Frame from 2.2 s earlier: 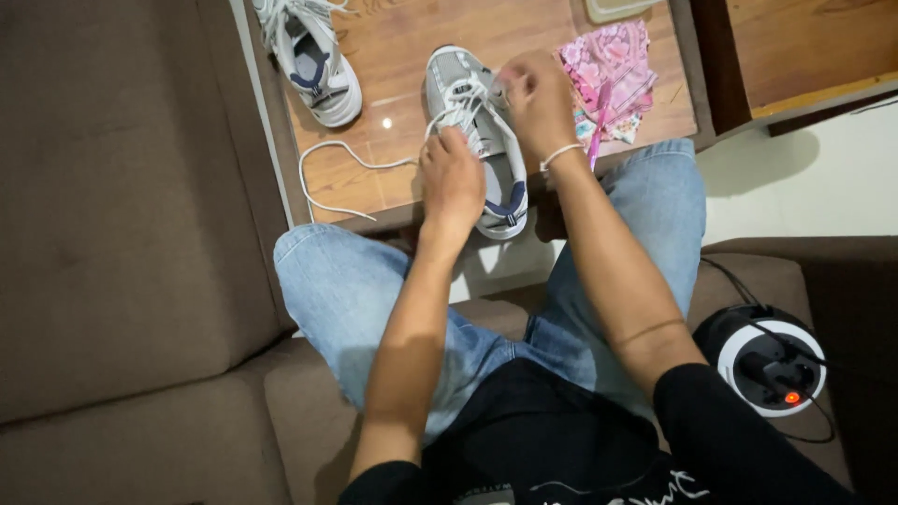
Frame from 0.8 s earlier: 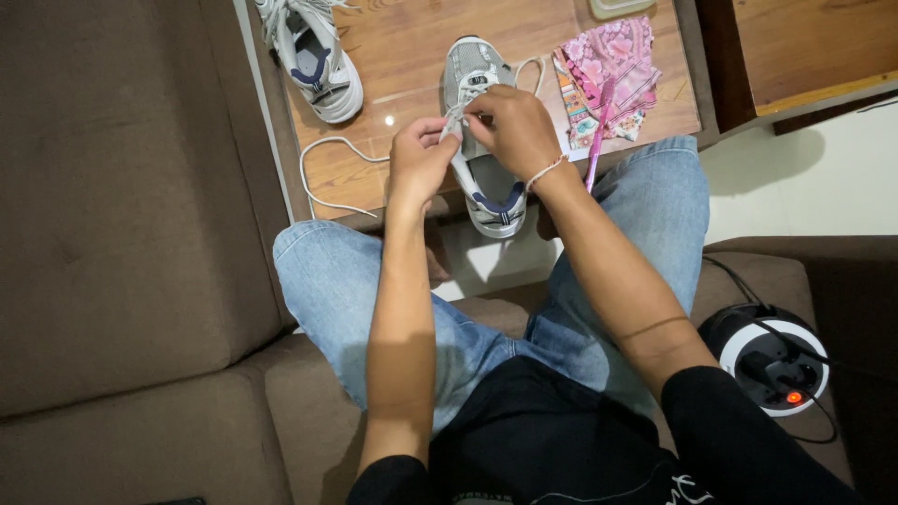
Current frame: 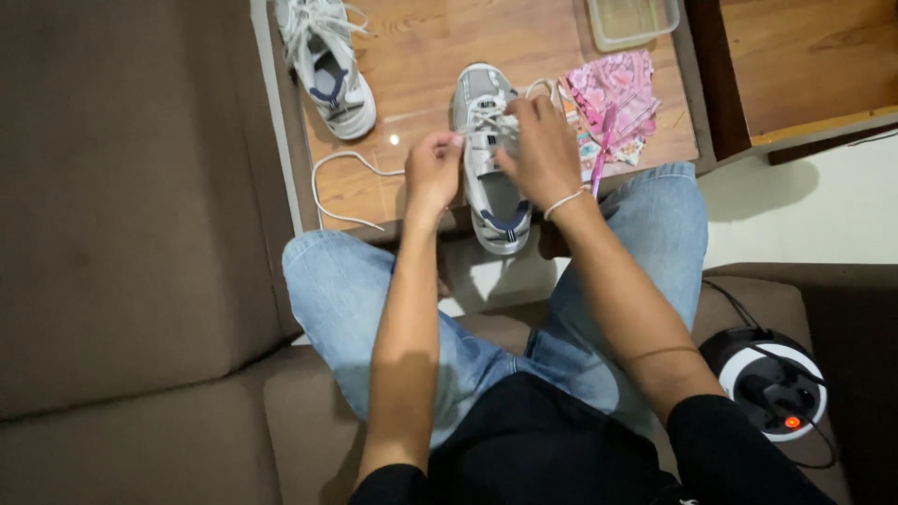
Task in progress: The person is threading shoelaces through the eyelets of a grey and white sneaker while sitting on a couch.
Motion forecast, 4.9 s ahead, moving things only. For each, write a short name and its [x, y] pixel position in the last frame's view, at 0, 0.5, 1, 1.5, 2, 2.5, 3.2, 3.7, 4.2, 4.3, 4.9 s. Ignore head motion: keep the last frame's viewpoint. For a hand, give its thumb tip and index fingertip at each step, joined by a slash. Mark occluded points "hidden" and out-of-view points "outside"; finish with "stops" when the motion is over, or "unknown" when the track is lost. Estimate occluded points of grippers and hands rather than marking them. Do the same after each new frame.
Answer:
white shoelace: [480, 125] [466, 130] [456, 140] [463, 134] [463, 128] [458, 128] [457, 128] [471, 120] [483, 114] stops
left hand: [458, 138]/[456, 137] [444, 171]/[422, 143] [376, 210]/[377, 211] [431, 173]/[425, 178] [450, 128]/[442, 168] [408, 133]/[408, 134] [278, 118]/[301, 114] [469, 140]/[458, 119] [464, 123]/[471, 94] [474, 132]/[471, 104] [500, 125]/[502, 126]
right hand: [502, 152]/[508, 114] [517, 132]/[518, 126] [537, 120]/[535, 114] [533, 122]/[529, 117] [519, 122]/[513, 110] [516, 124]/[509, 112] [505, 123]/[495, 111] [509, 109]/[494, 118] [504, 151]/[505, 109] [512, 132]/[502, 122] [511, 126]/[502, 122]

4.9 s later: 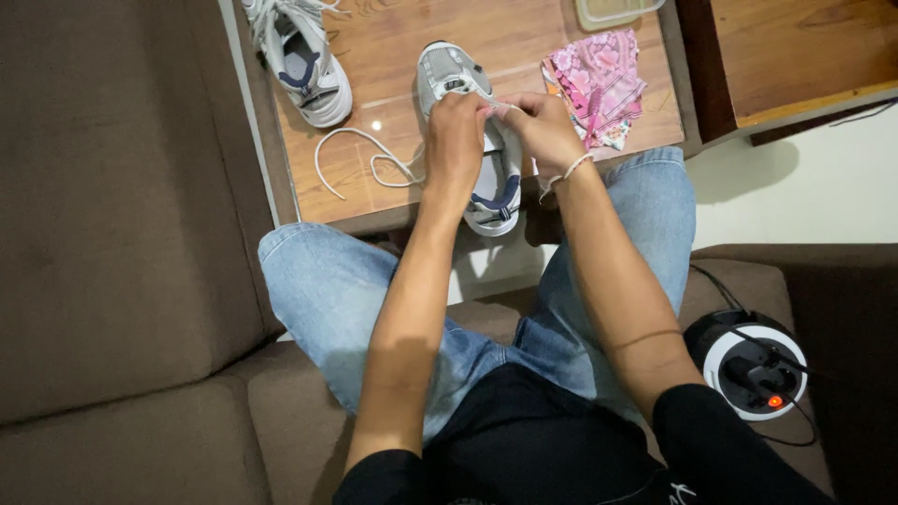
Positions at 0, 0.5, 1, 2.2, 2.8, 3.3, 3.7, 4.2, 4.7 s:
left hand: [484, 108]/[486, 109] [479, 110]/[484, 96] [475, 120]/[482, 83] [459, 135]/[469, 110] [448, 135]/[426, 112] [441, 138]/[442, 128] [444, 141]/[443, 129] [445, 147]/[443, 137] [434, 134]/[440, 124]
right hand: [495, 109]/[486, 105] [493, 102]/[487, 102] [483, 102]/[482, 103] [682, 29]/[662, 37] [517, 82]/[509, 83] [565, 59]/[566, 17] [465, 122]/[458, 125] [456, 118]/[461, 123] [453, 121]/[454, 120]

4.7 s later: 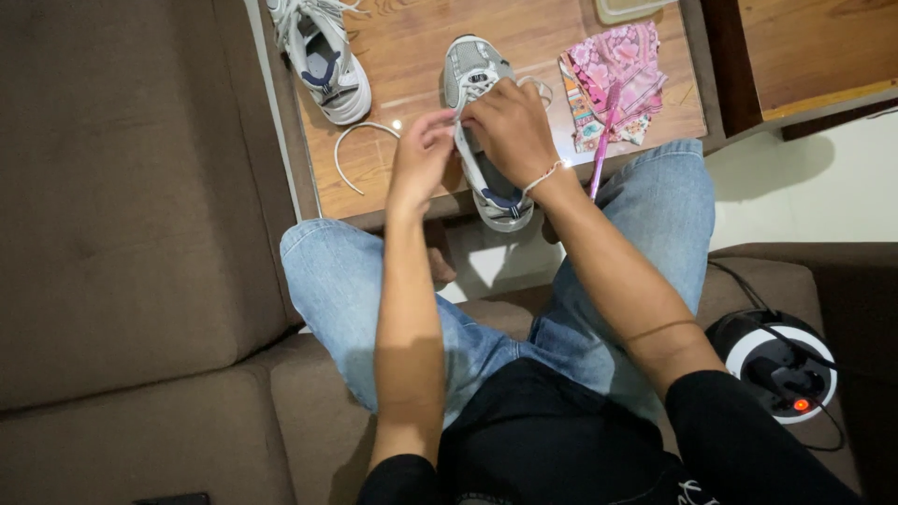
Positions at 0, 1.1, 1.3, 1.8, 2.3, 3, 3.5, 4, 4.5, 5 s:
white shoelace: [471, 95] [474, 108] [475, 106] [476, 111] [466, 110] [466, 113] [472, 98] [473, 98] [479, 87] [501, 100]
left hand: [450, 132]/[456, 122] [404, 135]/[408, 126] [375, 176]/[375, 180] [434, 147]/[441, 148] [409, 101]/[424, 99] [399, 100]/[420, 79] [503, 116]/[509, 113] [506, 113]/[509, 101] [492, 135]/[505, 101] [487, 142]/[506, 111]
right hand: [469, 118]/[470, 118] [522, 112]/[527, 85] [521, 105]/[530, 83] [520, 112]/[520, 90] [515, 111]/[515, 94] [507, 110]/[511, 105] [525, 104]/[518, 110] [521, 106]/[512, 107] [640, 45]/[629, 53] [656, 22]/[638, 22]

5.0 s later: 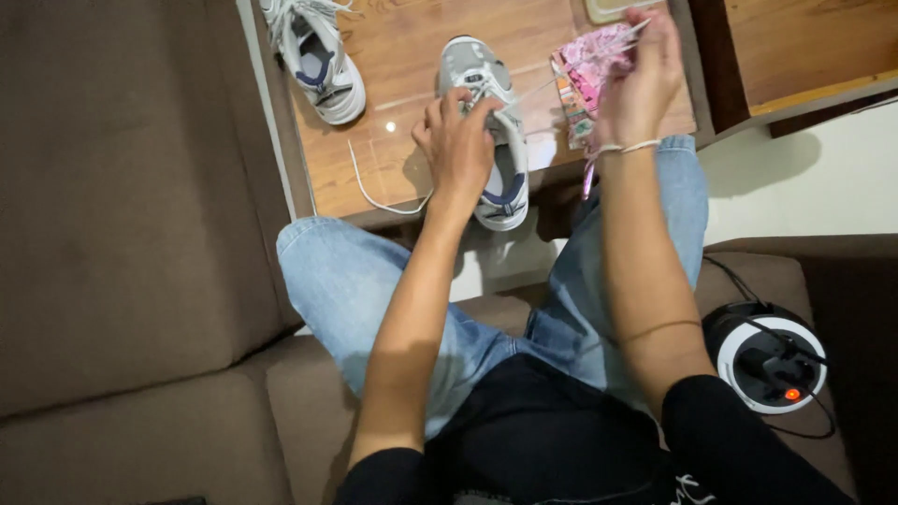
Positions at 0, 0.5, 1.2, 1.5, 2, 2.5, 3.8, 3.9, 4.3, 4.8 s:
white shoelace: [491, 101] [476, 108] [472, 109] [473, 109] [472, 105] [473, 114] [470, 100] [464, 107] [459, 114] [477, 91]
left hand: [478, 143]/[496, 112] [463, 134]/[466, 132] [461, 148]/[462, 131] [460, 148]/[458, 130] [458, 140]/[458, 137] [448, 153]/[423, 145] [435, 106]/[447, 124] [390, 93]/[407, 106] [224, 108]/[251, 90] [491, 123]/[492, 125]
right hand: [641, 24]/[625, 24] [508, 104]/[499, 98] [474, 136]/[476, 134] [475, 139]/[476, 134] [476, 146]/[482, 118] [505, 132]/[512, 94] [504, 118]/[506, 100] [505, 119]/[508, 100] [506, 124]/[518, 117] [514, 106]/[511, 106]

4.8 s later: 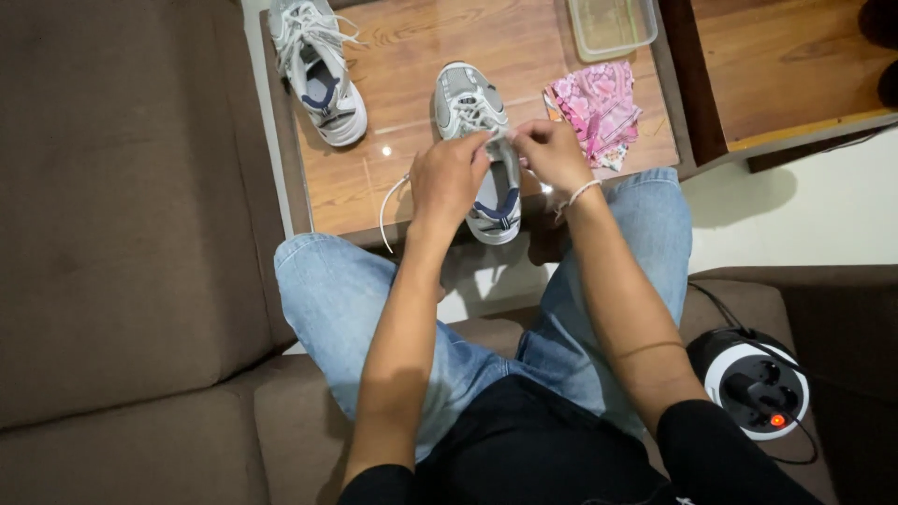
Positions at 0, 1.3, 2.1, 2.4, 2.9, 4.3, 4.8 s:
left hand: [486, 146]/[487, 148] [486, 142]/[491, 131] [497, 148]/[493, 146] [495, 146]/[491, 127] [493, 164]/[497, 133] [472, 120]/[481, 113] [486, 157]/[480, 125]
right hand: [507, 131]/[505, 132] [500, 148]/[500, 138] [508, 140]/[506, 134] [509, 128]/[503, 124] [506, 152]/[499, 136] [476, 146]/[472, 131] [494, 120]/[491, 132]

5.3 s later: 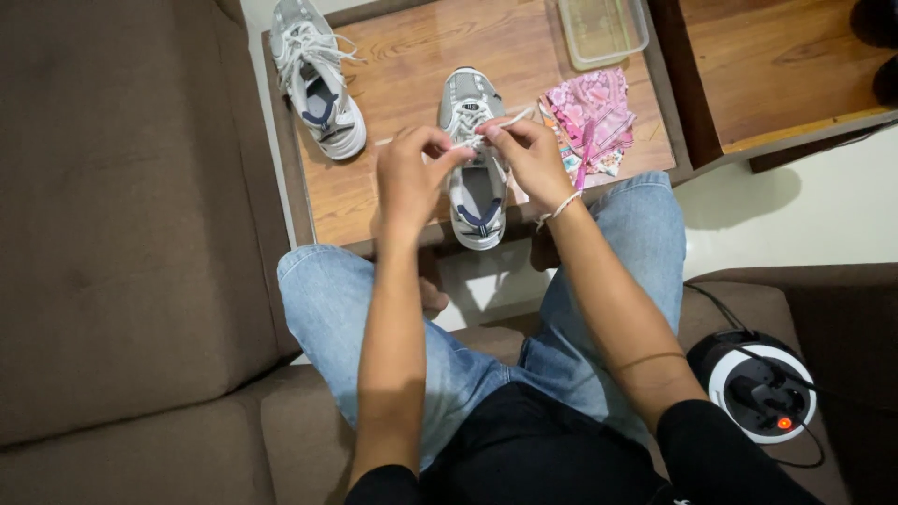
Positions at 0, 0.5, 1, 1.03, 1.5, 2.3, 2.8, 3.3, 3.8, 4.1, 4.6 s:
grey and white sneaker: [474, 159] [474, 159] [473, 159] [474, 160] [469, 162] [469, 162] [469, 162] [469, 162] [469, 162] [461, 159] [369, 75]
white shoelace: [471, 136] [471, 141] [467, 144] [470, 143] [468, 145] [466, 137] [463, 136] [466, 136] [463, 159] [452, 145] [374, 51]
left hand: [474, 154]/[454, 153] [398, 141]/[379, 153] [474, 168]/[457, 161] [470, 168]/[456, 163] [459, 162]/[451, 174] [476, 147]/[463, 124] [465, 144]/[453, 124] [459, 143]/[457, 122] [422, 174]/[422, 172] [397, 179]/[384, 170] [414, 240]/[400, 228]
right hand: [485, 127]/[478, 125] [525, 137]/[523, 150] [494, 161]/[495, 111] [495, 162]/[489, 111] [496, 159]/[498, 163] [477, 136]/[478, 132] [472, 137]/[466, 129] [472, 137]/[469, 137] [496, 173]/[506, 160] [476, 233]/[480, 210] [373, 117]/[375, 98]

